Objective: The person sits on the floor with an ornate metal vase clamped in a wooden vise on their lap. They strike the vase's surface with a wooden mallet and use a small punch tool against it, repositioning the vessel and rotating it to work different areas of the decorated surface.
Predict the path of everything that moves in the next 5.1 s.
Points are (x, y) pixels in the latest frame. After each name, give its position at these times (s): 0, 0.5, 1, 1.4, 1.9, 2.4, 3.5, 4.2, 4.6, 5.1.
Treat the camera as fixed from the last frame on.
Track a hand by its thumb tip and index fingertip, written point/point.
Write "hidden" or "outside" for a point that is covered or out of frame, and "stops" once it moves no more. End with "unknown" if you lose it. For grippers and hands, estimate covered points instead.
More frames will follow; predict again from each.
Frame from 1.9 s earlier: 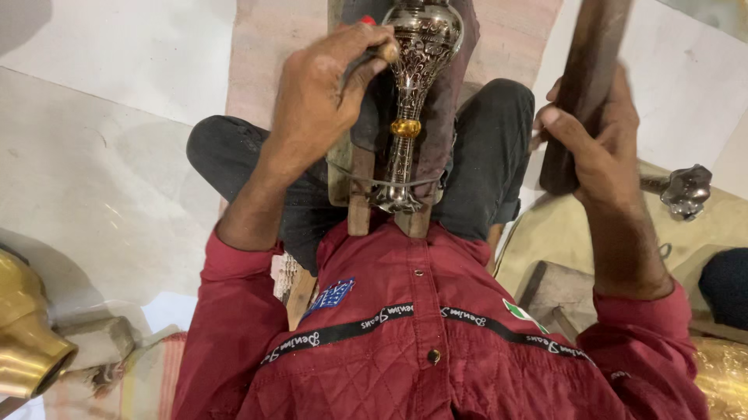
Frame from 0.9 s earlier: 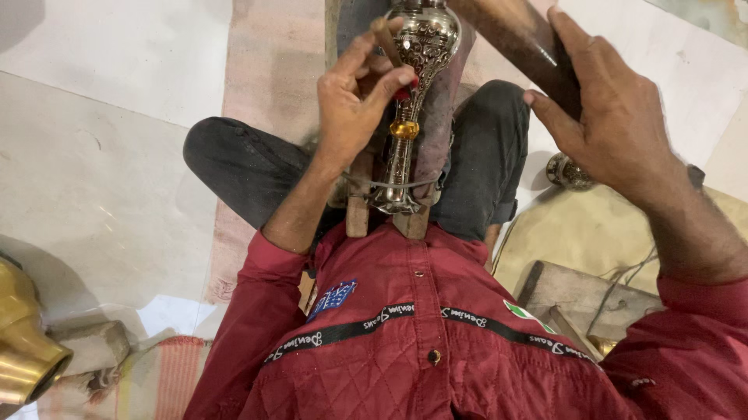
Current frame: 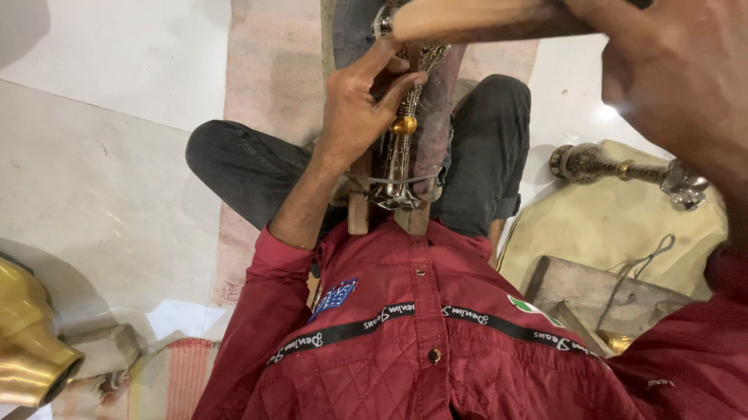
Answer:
flat wooden mallet: (520, 16) (512, 11) (518, 12) (524, 13) (529, 7) outside hidden outside outside (545, 4)
small punch tool: (414, 61) (415, 56) (417, 55) (421, 54) (421, 48) (404, 45) (413, 42) (413, 41) (414, 40) (392, 35)
left hand: (419, 81)/(411, 36) (420, 76)/(411, 32) (422, 77)/(414, 27) (425, 73)/(415, 18) (426, 72)/(421, 25) (422, 68)/(410, 16) (423, 63)/(416, 20) (427, 63)/(424, 9) (423, 61)/(422, 21) (407, 62)/(395, 8)
right hand: (610, 45)/(590, 13) (593, 50)/outside (616, 37)/outside (612, 36)/outside (608, 43)/outside (618, 20)/(597, 5) (604, 11)/(619, 12) (577, 10)/outside (579, 10)/outside (578, 41)/(569, 1)

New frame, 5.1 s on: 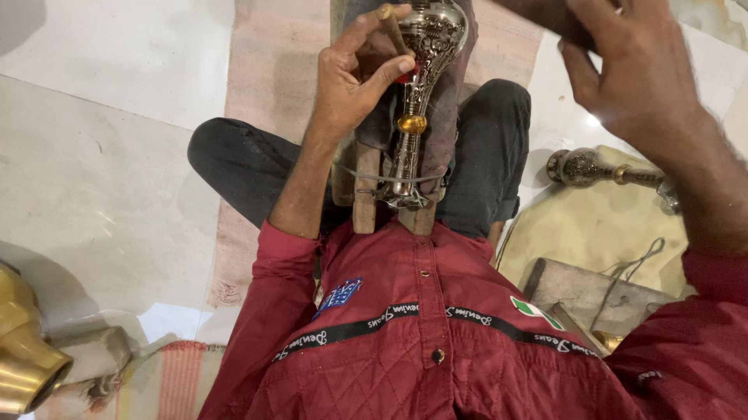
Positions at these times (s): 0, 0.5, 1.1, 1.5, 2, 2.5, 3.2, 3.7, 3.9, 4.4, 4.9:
flat wooden mallet: (547, 12) (518, 39) (553, 21) (537, 26) (586, 25) (532, 24) (550, 14) (583, 22) (537, 27) (516, 49) (563, 45)
small punch tool: (396, 37) (431, 59) (432, 58) (430, 59) (431, 61) (428, 62) (431, 61) (430, 61) (429, 61) (442, 64) (445, 60)
left hand: (410, 65)/(401, 11) (426, 85)/(437, 34) (423, 83)/(430, 34) (422, 85)/(432, 36) (425, 83)/(440, 33) (428, 83)/(443, 32) (430, 82)/(449, 36) (431, 81)/(449, 38) (429, 77)/(445, 33) (435, 88)/(450, 32) (434, 87)/(449, 33)
right hand: (578, 48)/(570, 9) (560, 79)/(555, 28) (589, 65)/(587, 11) (588, 65)/(581, 11) (596, 42)/(567, 8) (595, 47)/(571, 12) (602, 46)/(591, 8) (602, 70)/(588, 15) (589, 77)/(581, 21) (532, 95)/(542, 43) (555, 79)/(563, 22)

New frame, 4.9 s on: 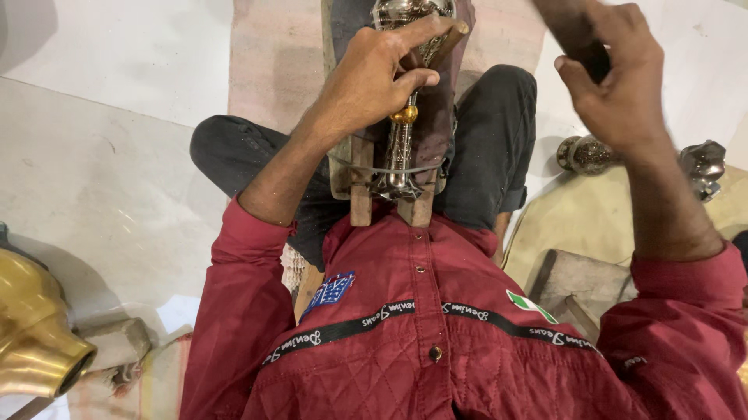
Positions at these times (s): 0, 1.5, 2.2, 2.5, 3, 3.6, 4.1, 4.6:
flat wooden mallet: (570, 26) (583, 17) (551, 19) outside outside outside outside hidden
small punch tool: (446, 48) (450, 46) (447, 48) (447, 45) (440, 45) (432, 47) (421, 46) (416, 47)
left hand: (436, 76)/(449, 19) (441, 74)/(453, 12) (439, 77)/(447, 14) (440, 74)/(449, 15) (440, 78)/(446, 18) (437, 74)/(444, 15) (434, 70)/(439, 14) (433, 71)/(436, 33)
right hand: (562, 63)/(569, 1) (587, 54)/(597, 3) (605, 46)/(604, 0) (616, 37)/outside (613, 31)/outside outside outside (617, 2)/outside

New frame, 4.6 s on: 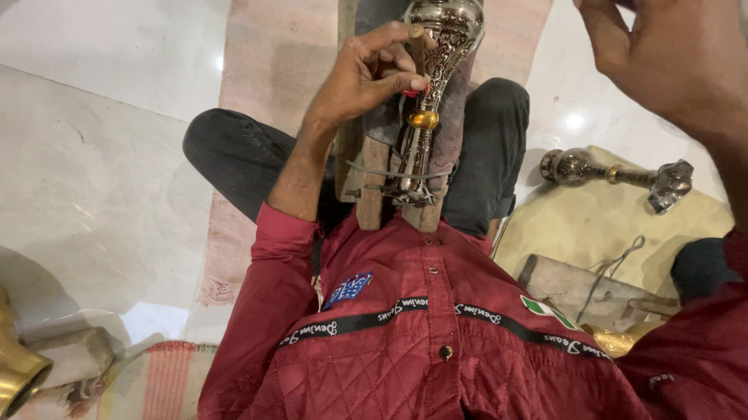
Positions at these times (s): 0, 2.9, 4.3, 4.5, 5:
flat wooden mallet: hidden outside (543, 96) (568, 101) (523, 90)
small punch tool: (418, 54) (389, 95) (468, 81) stops
left hand: (433, 78)/(438, 42) (405, 119)/(399, 80) (437, 94)/(479, 62) (440, 95)/(474, 64) (442, 97)/(479, 65)
right hand: (608, 28)/(602, 7) outside (496, 148)/(529, 111) (507, 146)/(545, 108) (501, 146)/(529, 99)

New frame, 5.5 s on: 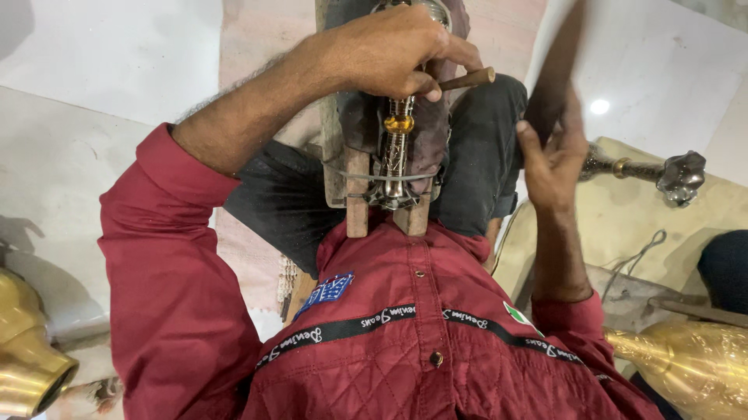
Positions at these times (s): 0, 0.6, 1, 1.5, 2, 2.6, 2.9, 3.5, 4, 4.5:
flat wooden mallet: (554, 72) (590, 68) (535, 78) (547, 55) (551, 60) (534, 52) (504, 62) (553, 49) (546, 44) (567, 53)
small punch tool: (465, 81) (468, 79) (464, 76) (458, 73) (446, 77) (418, 51) (441, 57) stops
left hand: (436, 99)/(476, 67) (440, 100)/(482, 63) (440, 96)/(476, 57) (434, 92)/(471, 53) (430, 88)/(463, 53) (423, 72)/(433, 34) (433, 81)/(449, 26) (435, 78)/(451, 23) (428, 79)/(444, 22) (427, 76)/(446, 26)
right hand: (522, 125)/(560, 78) (543, 120)/(585, 85) (547, 126)/(565, 74) (559, 110)/(573, 56) (581, 100)/(591, 54) (564, 110)/(565, 52) (532, 116)/(536, 62) (542, 86)/(556, 27) (547, 84)/(562, 36) (541, 90)/(567, 25)

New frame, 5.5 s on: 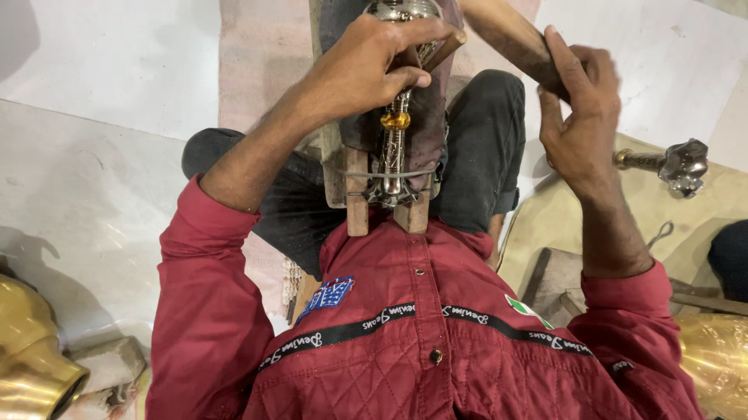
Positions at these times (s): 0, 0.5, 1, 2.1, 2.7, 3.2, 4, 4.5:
flat wooden mallet: (517, 41) (561, 33) (578, 21) (628, 10) (614, 37) (522, 41) outside outside
small punch tool: (442, 54) (430, 53) (441, 53) (451, 56) (455, 55) (430, 56) (421, 46) (420, 48)
left hand: (426, 79)/(453, 26) (423, 77)/(438, 23) (431, 81)/(450, 19) (433, 79)/(462, 26) (437, 77)/(469, 28) (429, 74)/(440, 25) (432, 67)/(432, 14) (437, 67)/(436, 28)
right hand: (541, 90)/(554, 42) (549, 70)/(563, 18) (554, 72)/outside (593, 62)/(604, 20) (598, 67)/(609, 10) (576, 77)/(554, 34) outside outside

